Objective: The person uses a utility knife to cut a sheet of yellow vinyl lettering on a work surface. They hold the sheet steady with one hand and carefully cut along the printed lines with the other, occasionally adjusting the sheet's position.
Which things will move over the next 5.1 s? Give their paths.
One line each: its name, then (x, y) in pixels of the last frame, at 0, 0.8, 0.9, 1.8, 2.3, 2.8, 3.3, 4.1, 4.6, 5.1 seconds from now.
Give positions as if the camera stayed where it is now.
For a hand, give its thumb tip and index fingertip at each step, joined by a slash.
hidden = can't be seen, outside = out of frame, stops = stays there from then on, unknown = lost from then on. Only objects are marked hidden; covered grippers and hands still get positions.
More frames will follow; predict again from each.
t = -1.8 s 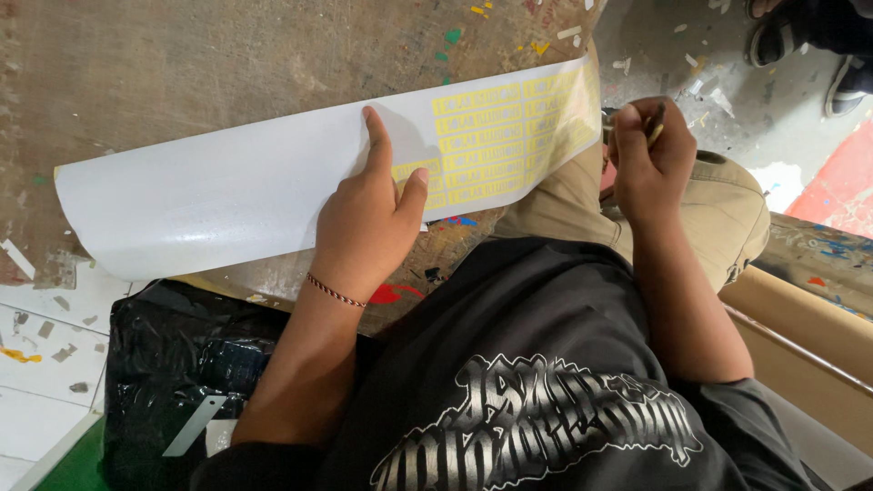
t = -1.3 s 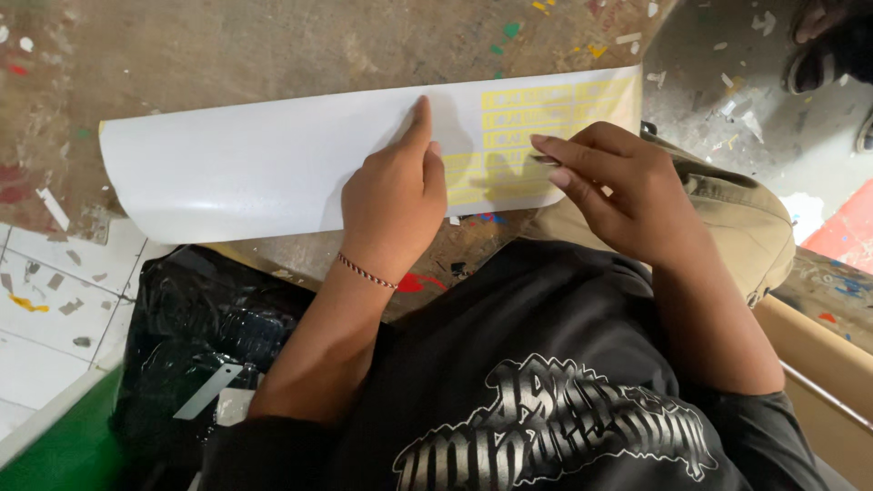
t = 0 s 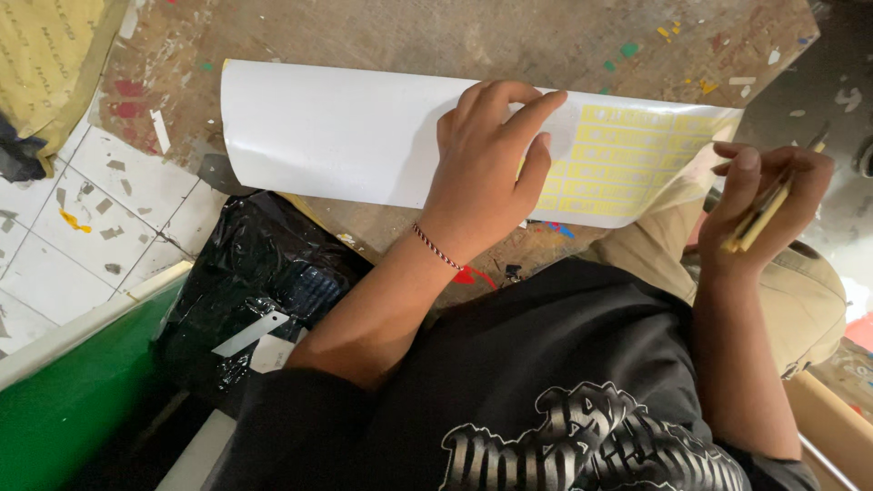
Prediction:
white sheet with yellow vinyl lettering: (471, 147) (480, 143) (478, 142) (477, 147) (473, 146) (486, 149) (491, 135) (463, 139) (470, 135) (473, 133)
yellow utility knife: (772, 202) (764, 184) (765, 179) outside (777, 212) (768, 201) (800, 186) (695, 148) (530, 222) (527, 214)
left hand: (542, 142)/(563, 92) (550, 167)/(552, 109) (550, 166)/(551, 107) (540, 173)/(547, 109) (544, 177)/(544, 109) (542, 171)/(536, 96) (521, 150)/(542, 70) (480, 114)/(486, 88) (466, 129)/(479, 99) (472, 131)/(481, 103)
right hand: (754, 158)/(766, 166) (743, 154)/(744, 158) (746, 152)/(748, 154) outside/(864, 154) (722, 174)/(775, 175) (720, 157)/(770, 156) (760, 160)/(792, 140) (639, 144)/(628, 134) (508, 196)/(511, 177) (510, 195)/(505, 168)

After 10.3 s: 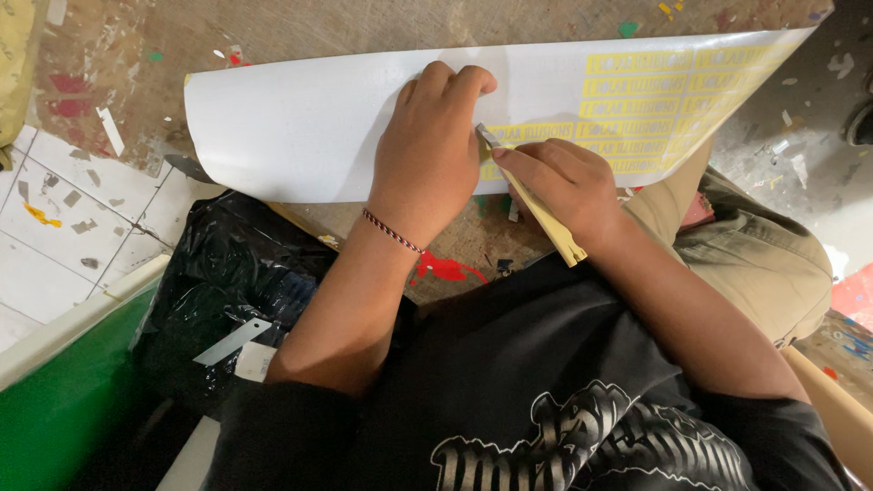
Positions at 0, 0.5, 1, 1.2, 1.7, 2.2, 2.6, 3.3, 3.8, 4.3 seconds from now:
white sheet with yellow vinyl lettering: (473, 120) (474, 121) (474, 121) (474, 122) (481, 126) (488, 124) (494, 126) (498, 131) (494, 131) (500, 127)
yellow utility knife: (533, 199) (536, 201) (538, 198) (544, 193) (586, 176) (600, 167) (581, 182) (561, 200) (556, 200) (605, 183)
left hand: (467, 129)/(484, 85) (468, 127)/(484, 87) (471, 128)/(484, 94) (471, 129)/(484, 96) (478, 127)/(481, 109) (490, 125)/(492, 117) (500, 120)/(499, 111) (509, 114)/(503, 101) (503, 115)/(500, 104) (493, 131)/(501, 129)
right hand: (509, 182)/(500, 152) (510, 180)/(503, 153) (509, 171)/(504, 148) (513, 166)/(511, 144) (539, 153)/(551, 133) (556, 146)/(567, 128) (542, 159)/(550, 142) (529, 179)/(528, 157) (527, 180)/(525, 158) (560, 154)/(572, 142)

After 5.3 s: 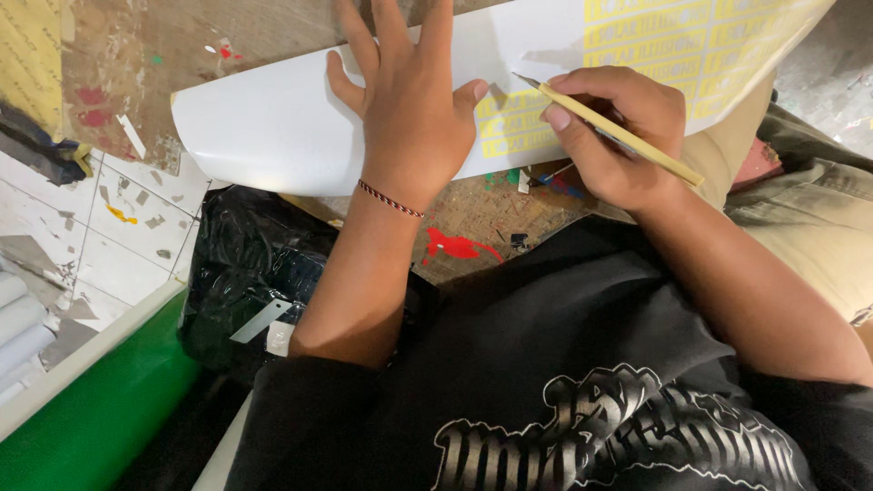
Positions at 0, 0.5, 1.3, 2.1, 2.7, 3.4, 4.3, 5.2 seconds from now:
white sheet with yellow vinyl lettering: (471, 94) (476, 92) (476, 89) (478, 77) stops
yellow utility knife: (610, 130) (610, 127) (611, 124) (594, 126) stops
left hand: (478, 86)/outside (488, 78)/outside (466, 93)/outside (486, 115)/outside (480, 115)/(492, 3) stops
right hand: (557, 107)/(565, 91) (559, 98)/(570, 83) (556, 102)/(567, 85) (546, 92)/(564, 73) (543, 95)/(561, 78) stops

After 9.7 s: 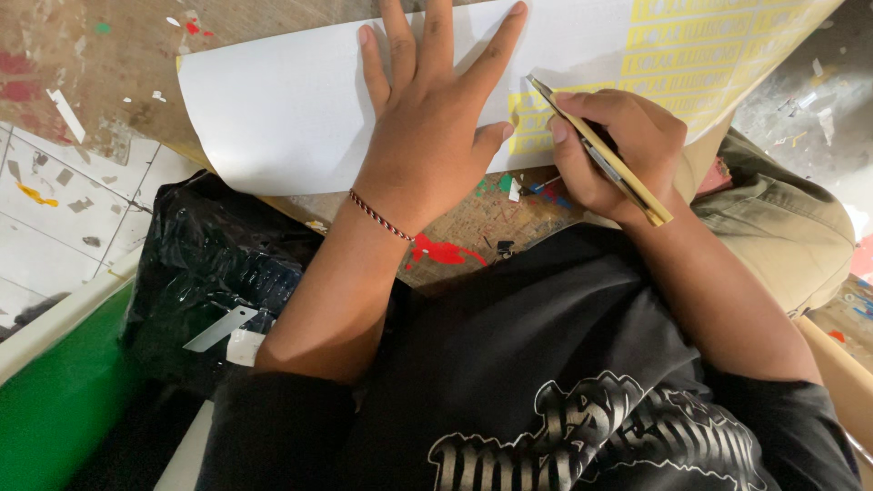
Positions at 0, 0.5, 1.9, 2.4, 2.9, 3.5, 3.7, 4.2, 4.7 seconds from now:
white sheet with yellow vinyl lettering: (501, 87) (500, 89) (499, 91) (505, 93) (510, 97) (511, 95) (506, 96) (522, 123) (626, 253)
yellow utility knife: (600, 151) (649, 167) outside outside (787, 183) (669, 148) (716, 215) (594, 279) (661, 389)
left hand: (506, 129)/(520, 13) (493, 131)/(521, 17) (483, 126)/outside (487, 131)/outside (490, 138)/(518, 12) (485, 134)/(530, 21) (483, 135)/(524, 26) (494, 156)/(533, 50) (590, 254)/(645, 194)
right hand: (557, 121)/(572, 102) (614, 132)/(620, 101) outside outside (756, 118)/(767, 105) (633, 129)/(645, 114) (639, 203)/(656, 180) (557, 274)/(553, 249) (624, 352)/(628, 335)

